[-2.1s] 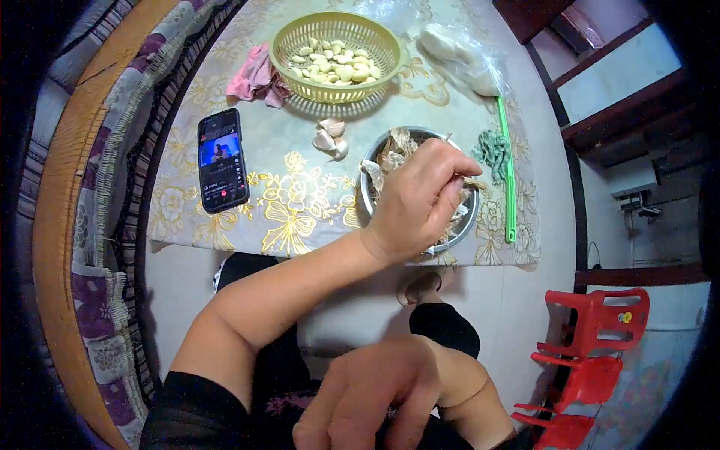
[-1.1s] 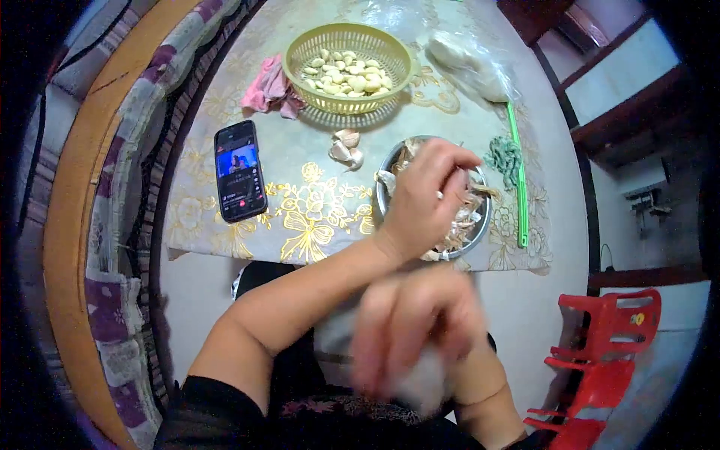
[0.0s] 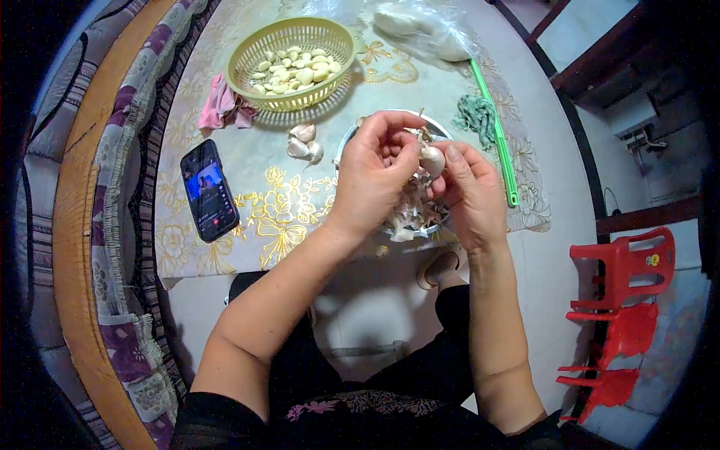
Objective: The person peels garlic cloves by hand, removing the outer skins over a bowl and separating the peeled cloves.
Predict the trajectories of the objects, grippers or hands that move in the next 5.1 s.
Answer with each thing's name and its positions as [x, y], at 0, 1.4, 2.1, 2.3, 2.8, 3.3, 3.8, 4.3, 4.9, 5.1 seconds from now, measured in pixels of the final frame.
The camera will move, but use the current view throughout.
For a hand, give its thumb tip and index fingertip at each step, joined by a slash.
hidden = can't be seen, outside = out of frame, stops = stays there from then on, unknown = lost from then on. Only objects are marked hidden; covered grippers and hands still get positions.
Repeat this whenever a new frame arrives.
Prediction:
garlic clove: [432, 161] [444, 148] [435, 148] [431, 152] [427, 154] [431, 154] [462, 145] [444, 149] stops
right hand: [450, 149]/[434, 148] [457, 147]/[441, 137] [438, 163]/[444, 139] [439, 167]/[441, 141] [431, 167]/[435, 144] [426, 165]/[438, 146] [476, 148]/[461, 127] [461, 150]/[436, 136] [453, 151]/[439, 136] [449, 154]/[437, 139]

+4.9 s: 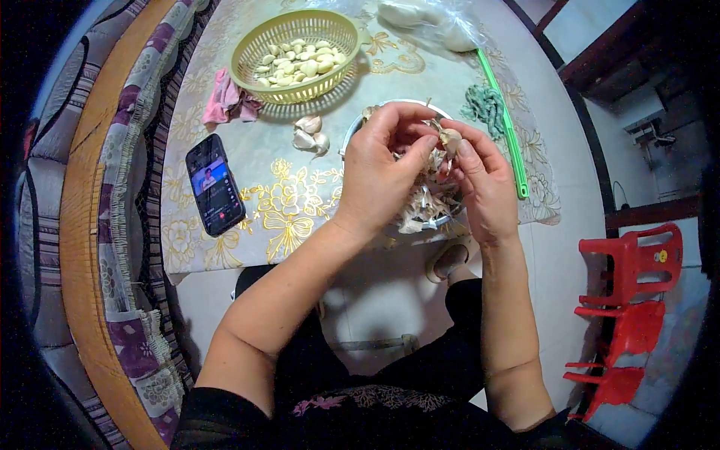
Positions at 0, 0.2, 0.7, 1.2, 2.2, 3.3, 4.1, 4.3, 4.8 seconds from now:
garlic clove: [449, 141] [446, 142] [439, 148] [491, 134] [452, 140] [442, 148] [458, 138] [455, 138] [448, 144]
left hand: [431, 138]/[427, 119] [429, 141]/[427, 119] [421, 143]/[423, 119] [415, 138]/[416, 118] [433, 144]/[430, 133] [429, 145]/[437, 120] [424, 135]/[425, 127] [434, 143]/[437, 130] [439, 150]/[441, 126]
right hand: [461, 141]/[447, 125] [457, 144]/[445, 128] [440, 155]/[437, 136] [501, 134]/[480, 120] [458, 142]/[453, 126] [443, 160]/[443, 134] [467, 141]/[455, 121] [459, 148]/[459, 125] [443, 158]/[448, 129]

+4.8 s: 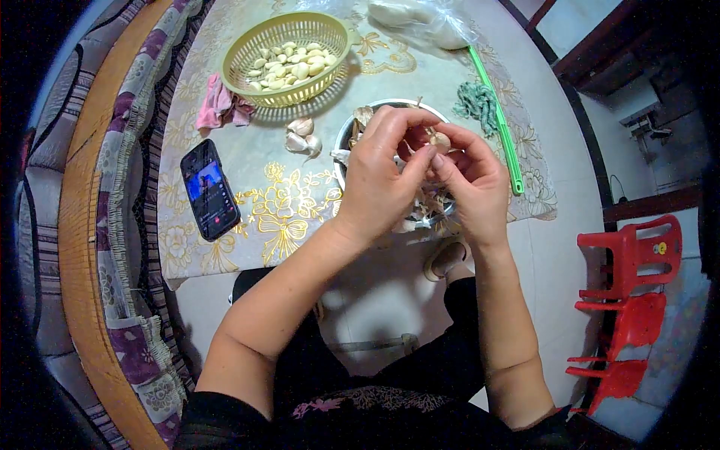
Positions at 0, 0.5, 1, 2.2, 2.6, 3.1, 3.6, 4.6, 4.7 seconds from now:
garlic clove: [439, 142] [465, 133] [441, 142] [457, 139] [480, 132] [478, 137] [449, 149] stops
left hand: [429, 148]/[431, 124] [432, 148]/[438, 121] [421, 144]/[429, 115] [432, 153]/[446, 113] [410, 136]/[418, 108] [414, 136]/[413, 122] [432, 152]/[439, 125] [414, 147]/[427, 129] [422, 149]/[434, 128]
right hand: [434, 157]/[438, 127] [474, 137]/[463, 124] [448, 146]/[445, 130] [466, 140]/[458, 130] [490, 136]/[478, 122] [494, 136]/[482, 117] [462, 145]/[452, 136] stops

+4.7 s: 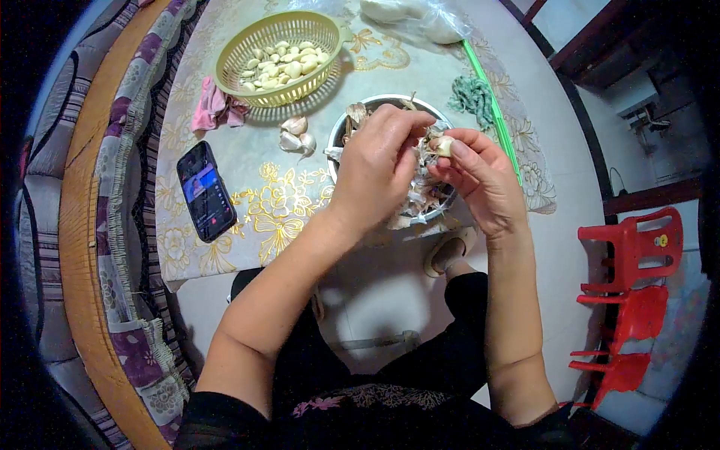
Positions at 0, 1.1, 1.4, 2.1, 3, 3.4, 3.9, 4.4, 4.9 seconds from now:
left hand: [414, 144]/[425, 122] [400, 130]/[410, 119] [424, 149]/[430, 125] [423, 150]/[431, 119] [420, 143]/[427, 121] [431, 150]/[432, 123] [427, 150]/[429, 128] [421, 142]/[429, 132] [436, 155]/[434, 134]
right hand: [457, 143]/[446, 135] [466, 143]/[449, 126] [457, 146]/[447, 134] [451, 147]/[439, 137] [463, 144]/[444, 131] [467, 136]/[445, 135] [459, 135]/[433, 143] [456, 136]/[431, 130] [458, 134]/[440, 142]

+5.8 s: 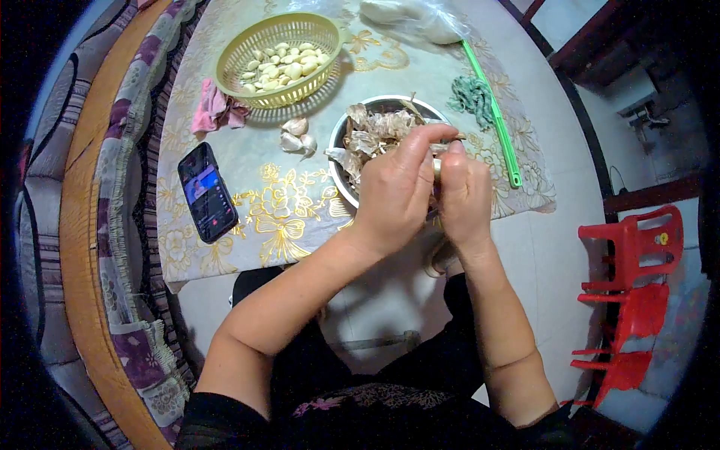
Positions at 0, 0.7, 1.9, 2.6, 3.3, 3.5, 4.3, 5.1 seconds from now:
garlic clove: [436, 168] [431, 153] [435, 149] [440, 145] [443, 140] [439, 139] [443, 144] [431, 152]
left hand: [427, 154]/[446, 132] [417, 132]/[423, 118] [422, 131]/[424, 119] [423, 136]/[427, 120] [416, 139]/[421, 115] [422, 143]/[426, 118] [409, 136]/[420, 114] [421, 149]/[425, 125]
right hand: [454, 145]/[434, 181] [456, 136]/[429, 166] [447, 132]/[431, 140] [455, 131]/[442, 140] [464, 129]/[442, 130] [460, 131]/[443, 130] [461, 132]/[439, 133] [438, 140]/[441, 141]

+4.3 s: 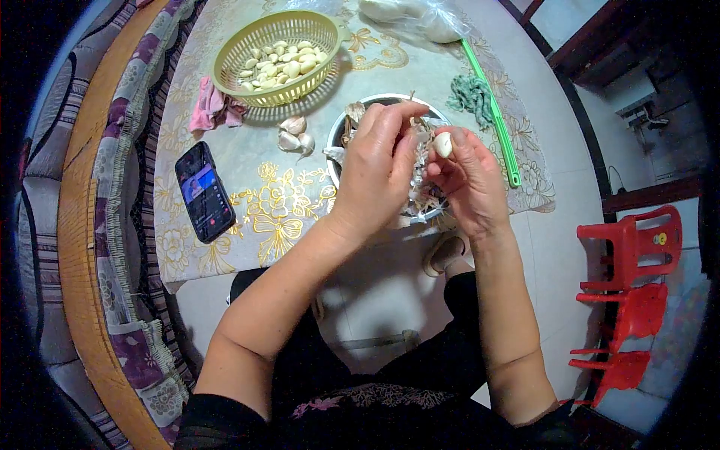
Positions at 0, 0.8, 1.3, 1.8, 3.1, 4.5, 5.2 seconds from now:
garlic clove: [443, 144] [431, 152] [431, 152] [439, 145] [437, 134] [436, 139] [434, 145]
left hand: [409, 135]/[420, 113] [421, 148]/[425, 124] [418, 146]/[424, 117] [412, 141]/[420, 126] [419, 141]/[424, 114] [421, 146]/[422, 103] [422, 150]/[422, 105]
right hand: [461, 132]/[439, 132] [438, 140]/[441, 140] [443, 139]/[432, 136] [457, 136]/[434, 131] [460, 138]/[435, 112] [453, 139]/[431, 120] [452, 141]/[426, 128]

